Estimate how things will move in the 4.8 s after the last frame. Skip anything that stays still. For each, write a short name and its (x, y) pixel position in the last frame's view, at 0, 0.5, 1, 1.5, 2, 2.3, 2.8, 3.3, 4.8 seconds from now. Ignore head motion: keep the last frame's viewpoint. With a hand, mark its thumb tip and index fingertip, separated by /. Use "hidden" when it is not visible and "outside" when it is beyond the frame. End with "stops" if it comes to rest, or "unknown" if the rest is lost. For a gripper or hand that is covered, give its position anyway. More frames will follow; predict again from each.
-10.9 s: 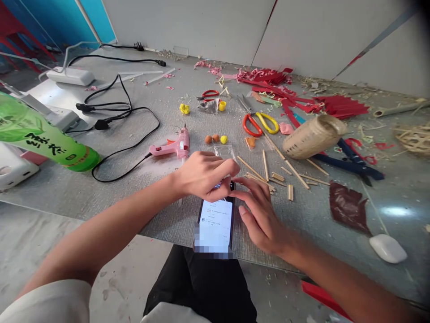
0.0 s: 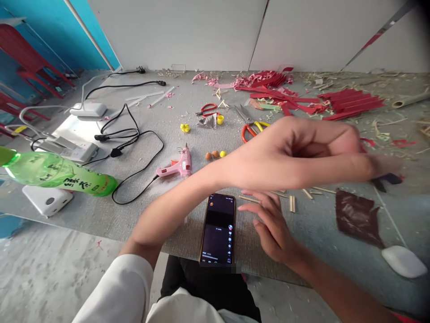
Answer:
left hand: (384, 159)/(322, 173) (250, 170)/(227, 178) (232, 176)/(209, 182) (231, 176)/(212, 181) stops
right hand: (256, 221)/(241, 211) (249, 211)/(235, 208) stops

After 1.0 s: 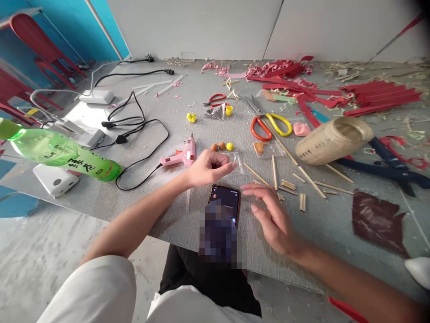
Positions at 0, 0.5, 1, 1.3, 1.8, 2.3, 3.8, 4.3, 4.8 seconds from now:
right hand: (256, 205)/(245, 196) (258, 206)/(249, 200) (258, 207)/(249, 203) stops

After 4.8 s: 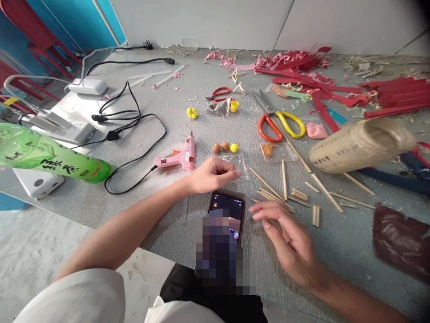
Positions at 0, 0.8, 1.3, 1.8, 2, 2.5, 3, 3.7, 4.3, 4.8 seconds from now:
right hand: (266, 222)/(256, 221) (267, 223)/(256, 221) (270, 222)/(259, 223) (281, 223)/(269, 231) (279, 224)/(269, 231) (279, 225)/(268, 233) (278, 228)/(272, 243) (277, 228)/(272, 244) (277, 224)/(270, 239) (276, 226)/(270, 240)

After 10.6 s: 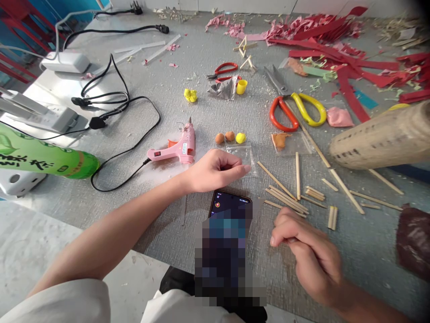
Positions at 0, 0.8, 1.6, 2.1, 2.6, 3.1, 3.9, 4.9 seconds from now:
right hand: (287, 233)/(280, 250) (286, 234)/(278, 250) (288, 237)/(278, 253) (285, 253)/(272, 268) (272, 269)/(250, 269) (273, 268)/(251, 269) unknown

